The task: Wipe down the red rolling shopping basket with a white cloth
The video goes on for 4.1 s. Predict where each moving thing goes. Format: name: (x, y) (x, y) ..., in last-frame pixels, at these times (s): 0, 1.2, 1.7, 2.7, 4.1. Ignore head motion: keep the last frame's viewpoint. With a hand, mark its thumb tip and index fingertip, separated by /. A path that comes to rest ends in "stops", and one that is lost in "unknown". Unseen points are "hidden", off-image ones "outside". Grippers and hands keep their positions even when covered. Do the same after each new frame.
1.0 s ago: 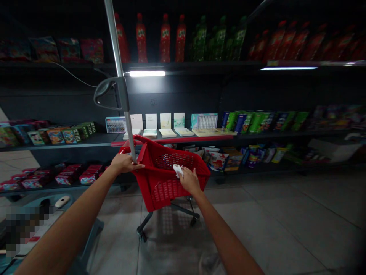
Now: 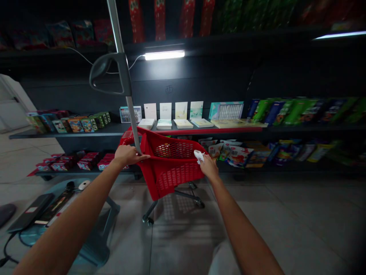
red rolling shopping basket: (167, 163) (170, 161) (168, 161) (169, 160) (160, 160)
white cloth: (199, 156) (178, 155) (191, 152) (156, 153) (146, 153)
left hand: (149, 156)/(139, 157) (151, 154)/(140, 155) (152, 153)/(141, 155) (151, 155)/(139, 155) (138, 154)/(128, 155)
right hand: (201, 159)/(199, 155) (179, 157)/(178, 155) (191, 153)/(192, 151) (157, 160)/(156, 152) (145, 164)/(144, 152)

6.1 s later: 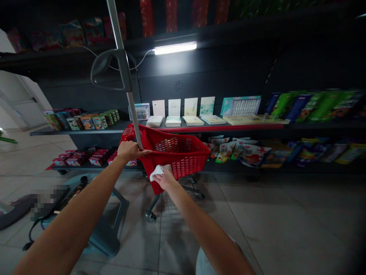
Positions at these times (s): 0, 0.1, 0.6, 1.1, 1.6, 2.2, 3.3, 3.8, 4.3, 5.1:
white cloth: (158, 172) (157, 163) (160, 171) hidden hidden (151, 172) (183, 173) (163, 176) (195, 154) (196, 153)

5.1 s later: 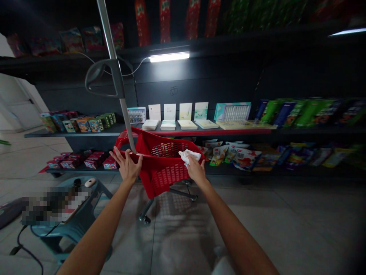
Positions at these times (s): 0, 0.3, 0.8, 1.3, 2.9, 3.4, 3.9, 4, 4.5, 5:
red rolling shopping basket: (165, 163) (165, 163) (162, 166) (160, 167) (162, 170) (162, 172) (165, 176) (165, 176) (166, 174) (168, 174)
white cloth: (189, 157) (190, 157) (198, 164) (198, 173) hidden (210, 172) (206, 166) (205, 164) (208, 172) (197, 192)
left hand: (142, 155)/(132, 150) (140, 153)/(131, 151) (132, 154)/(123, 151) (153, 168)/(147, 159) (188, 186)/(177, 179) (191, 187)/(179, 182) (188, 184)/(179, 187) (188, 183)/(179, 186) (183, 176)/(178, 179) (173, 177)/(170, 180)
right hand: (190, 165)/(186, 155) (190, 165)/(186, 157) (199, 171)/(194, 162) (197, 180)/(195, 172) unknown

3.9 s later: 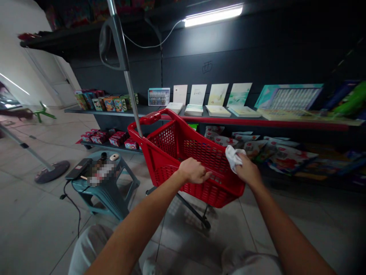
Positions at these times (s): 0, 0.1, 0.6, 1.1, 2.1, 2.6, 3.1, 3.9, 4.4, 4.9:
red rolling shopping basket: (186, 161) (186, 161) (187, 159) (189, 160) (183, 160) (188, 162) (191, 162) (193, 161) (196, 157) (197, 157)
white cloth: (234, 158) (234, 156) (237, 165) (221, 183) (190, 192) (201, 196) (216, 165) (217, 146) (219, 135) (217, 144)
left hand: (212, 174)/(199, 175) (212, 172)/(200, 174) (206, 165)/(199, 167) (195, 164)/(190, 167) (166, 156)/(155, 144) unknown

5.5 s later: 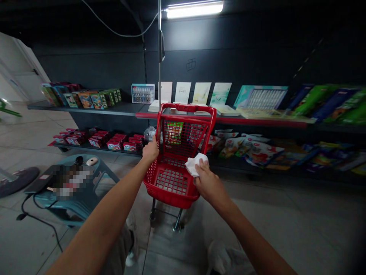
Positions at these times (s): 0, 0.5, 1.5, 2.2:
white cloth: (196, 163) (195, 163) (197, 118) (167, 114)
left hand: (156, 148)/(154, 136) (157, 152)/(154, 142) stops
right hand: (198, 176)/(195, 166) (197, 175)/(195, 164) (192, 123)/(193, 117) (166, 121)/(164, 113)

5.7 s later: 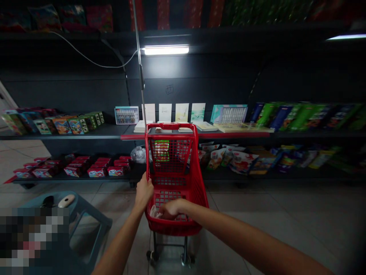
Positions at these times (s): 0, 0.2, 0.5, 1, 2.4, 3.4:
white cloth: (157, 212) (159, 211) (162, 209) (175, 213) (181, 218) hidden
left hand: (150, 179)/(151, 172) (150, 178)/(151, 172) (149, 178)/(151, 172) (148, 179)/(151, 173) (147, 180)/(149, 174) (175, 209)/(172, 215)

